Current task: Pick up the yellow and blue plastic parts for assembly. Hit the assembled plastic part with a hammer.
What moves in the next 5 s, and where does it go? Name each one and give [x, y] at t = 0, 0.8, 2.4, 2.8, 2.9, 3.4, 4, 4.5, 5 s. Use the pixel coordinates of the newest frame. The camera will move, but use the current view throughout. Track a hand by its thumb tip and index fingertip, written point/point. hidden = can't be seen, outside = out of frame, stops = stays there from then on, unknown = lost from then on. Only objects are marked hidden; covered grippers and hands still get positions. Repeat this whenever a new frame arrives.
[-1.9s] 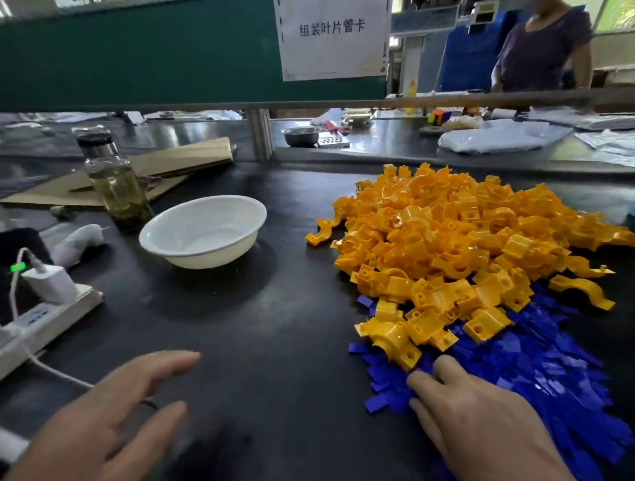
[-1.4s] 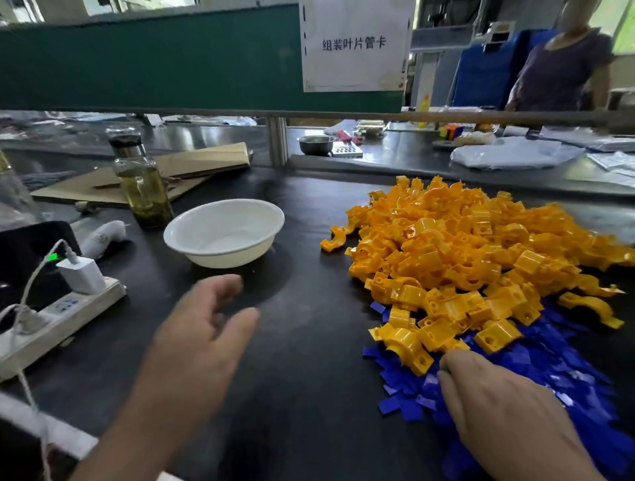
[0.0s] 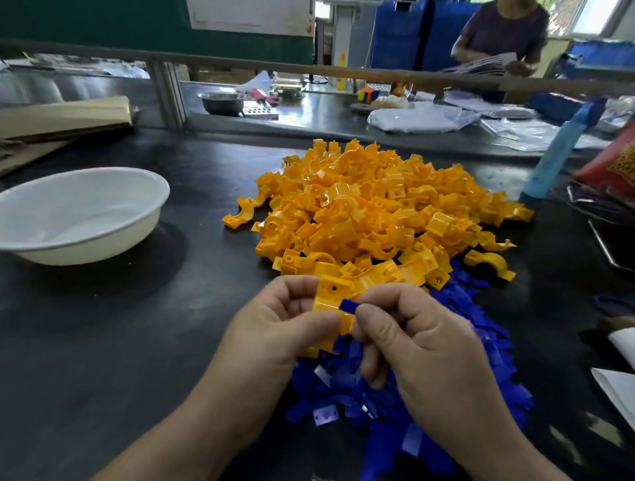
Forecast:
small hammer: hidden hidden hidden hidden hidden hidden [277, 330] [277, 313] hidden
yellow plastic pipe clamp: [328, 309] [336, 345] hidden hidden hidden hidden [242, 314] [242, 313] hidden
small blue plastic tab: [349, 306] [346, 309] hidden hidden hidden hidden [244, 307] [247, 308] hidden
left hand: [339, 323]/[331, 286] [343, 322]/[349, 316] unknown
right hand: [366, 310]/[351, 308] [358, 322]/[347, 291] unknown

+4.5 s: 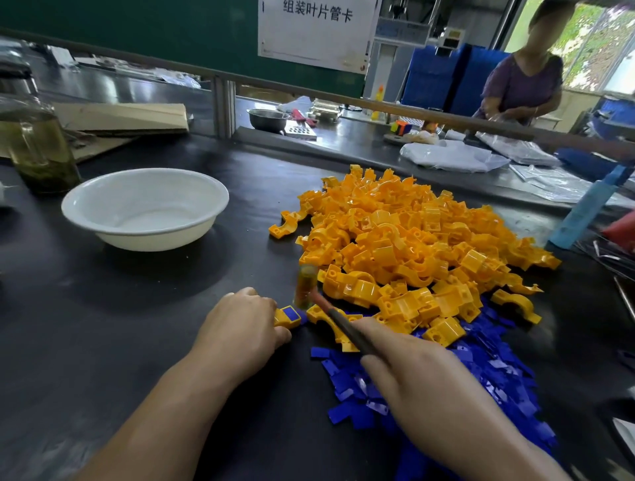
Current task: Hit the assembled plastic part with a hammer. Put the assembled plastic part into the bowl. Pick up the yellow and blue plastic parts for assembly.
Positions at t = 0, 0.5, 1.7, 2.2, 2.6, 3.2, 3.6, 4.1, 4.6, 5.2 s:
small hammer: [339, 319] hidden [579, 409] stops
yellow plastic pipe clamp: [285, 317] hidden [184, 224] stops
yellow plastic pipe clamp: [335, 327] [335, 327] [335, 327] [335, 327] [345, 322] [366, 294] [363, 288] [384, 337] [394, 362] [397, 363]
small blue plastic tab: hidden hidden hidden hidden hidden hidden hidden [437, 325] [411, 335] [411, 332]

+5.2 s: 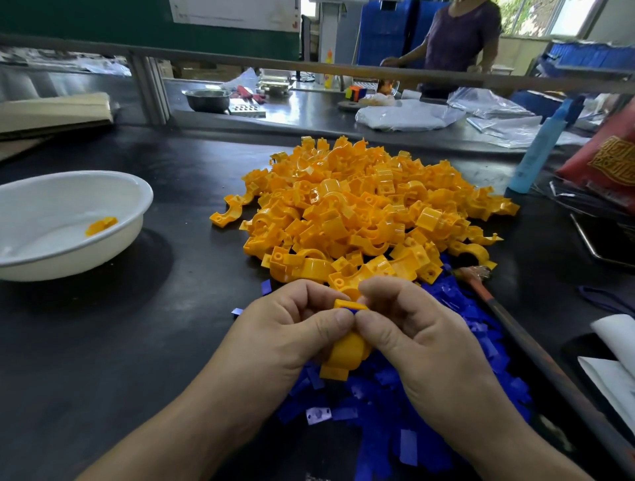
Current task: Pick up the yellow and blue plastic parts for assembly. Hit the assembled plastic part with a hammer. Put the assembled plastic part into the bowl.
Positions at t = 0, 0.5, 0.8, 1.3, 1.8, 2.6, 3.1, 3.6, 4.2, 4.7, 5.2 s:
small hammer: [536, 352] [536, 352] [527, 343] [517, 331] [325, 345] [273, 341] [496, 259] [505, 313] [527, 346] stops
yellow plastic pipe clamp: [345, 345] [336, 354] [226, 325] [214, 316] [236, 321] [235, 322] [236, 318] [78, 188] [60, 228] stops
yellow plastic pipe clamp: [299, 309] [299, 309] [299, 309] [299, 309] [299, 309] [299, 309] [299, 309] [299, 309] [301, 309] [298, 269] [335, 298]
small blue plastic tab: [350, 310] [351, 316] [245, 301] [221, 312] [239, 318] [237, 317] [235, 314] [68, 169] hidden hidden hidden
left hand: [348, 322]/[356, 310] [350, 322]/[356, 314] [244, 287]/[245, 296] [228, 340]/[205, 313] [235, 334]/[217, 330] [233, 336]/[219, 333] [232, 332]/[214, 328] [83, 192]/[48, 177] [305, 323]/[308, 284] [277, 271]/[286, 290] [340, 319]/[340, 299]
right hand: [366, 324]/[351, 288] [364, 333]/[345, 310] [458, 279]/[461, 248] [541, 368]/[538, 352] [362, 393]/[343, 366] [301, 364]/[286, 319] [506, 308]/[507, 267] [512, 354]/[512, 326] [294, 407]/[307, 330] [330, 340]/[325, 332] [364, 295]/[350, 289]

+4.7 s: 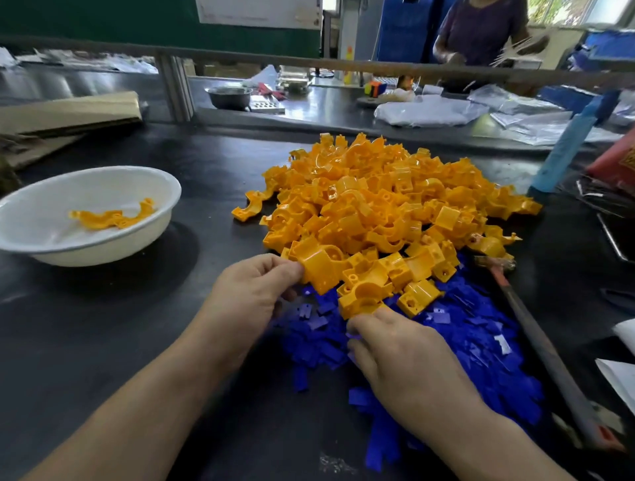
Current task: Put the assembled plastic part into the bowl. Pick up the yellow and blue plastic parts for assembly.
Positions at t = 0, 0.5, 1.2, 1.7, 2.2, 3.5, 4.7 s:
small hammer: [541, 345] [541, 345] [541, 345] [541, 345] [541, 345] [541, 345] [550, 297]
yellow plastic pipe clamp: [316, 263] [351, 290] [343, 305] [332, 302] [341, 329] [350, 334] [271, 306]
small blue plastic tab: hidden hidden hidden [391, 290] [359, 299] [359, 302] [283, 301]
left hand: [296, 264]/[304, 282] [356, 310]/[356, 292] [347, 321]/[355, 279] [349, 304]/[349, 289] [360, 310]/[362, 302] [356, 303]/[372, 305] [284, 317]/[275, 289]
right hand: [345, 330]/[340, 323] [379, 289]/[365, 283] [398, 304]/[382, 284] [395, 280]/[377, 276] [360, 306]/[347, 285] [363, 308]/[359, 295] [550, 312]/[541, 281]

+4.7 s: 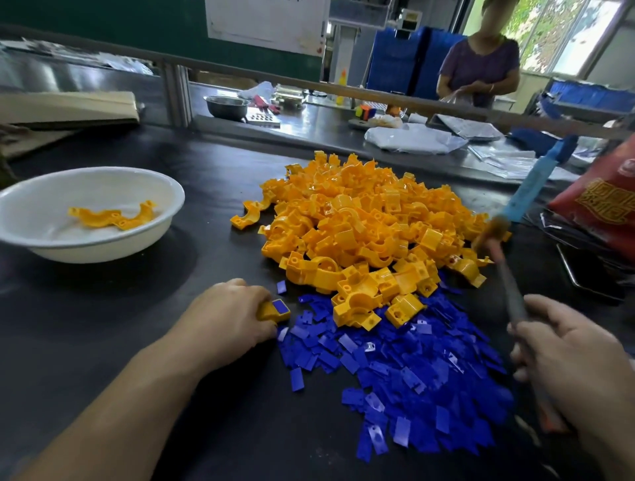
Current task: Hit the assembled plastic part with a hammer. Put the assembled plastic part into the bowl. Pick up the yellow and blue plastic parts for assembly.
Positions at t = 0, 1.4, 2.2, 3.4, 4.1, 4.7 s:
small hammer: [516, 312] [313, 315] [526, 290] [529, 344] stops
yellow plastic pipe clamp: [272, 310] [266, 309] [243, 278] [93, 228] stops
yellow plastic pipe clamp: hidden hidden hidden [363, 307] [317, 305] [344, 320]
small blue plastic tab: [281, 306] [270, 304] [251, 270] hidden hidden hidden
small blue plastic tab: hidden hidden hidden hidden [405, 294] [349, 298]
left hand: [282, 322]/[273, 295] [271, 319]/[252, 298] [258, 284]/[237, 282] [341, 338]/[376, 314] [325, 264]/[333, 279] [351, 309]/[347, 292]
right hand: [515, 325]/[509, 299] [337, 339]/[324, 315] [521, 334]/[537, 323] [365, 339]/[360, 325] [405, 296]/[405, 304] [355, 301]/[346, 296]

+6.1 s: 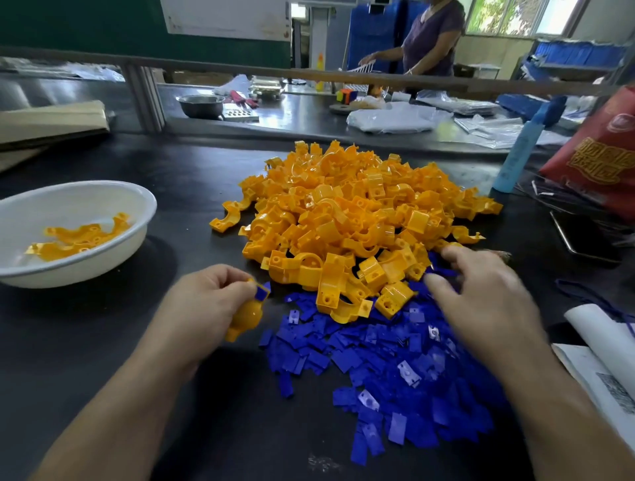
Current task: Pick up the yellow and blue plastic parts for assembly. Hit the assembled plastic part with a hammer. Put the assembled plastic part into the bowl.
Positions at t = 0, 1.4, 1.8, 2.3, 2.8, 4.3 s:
small hammer: hidden [288, 327] [281, 303] [379, 255] [505, 317] [510, 343]
yellow plastic pipe clamp: [246, 313] [236, 314] [234, 316] [233, 314] [192, 255] [84, 237]
small blue plastic tab: [261, 294] [252, 308] [252, 309] [250, 308] hidden hidden
left hand: [253, 282]/[258, 286] [254, 324]/[230, 309] [254, 325]/[231, 308] [254, 322]/[229, 306] [211, 243]/[212, 263] [323, 273]/[336, 283]
right hand: [426, 269]/[437, 242] [326, 367]/[314, 307] [324, 353]/[311, 290] [403, 308]/[390, 269] [555, 434]/[541, 380] [344, 299]/[333, 324]

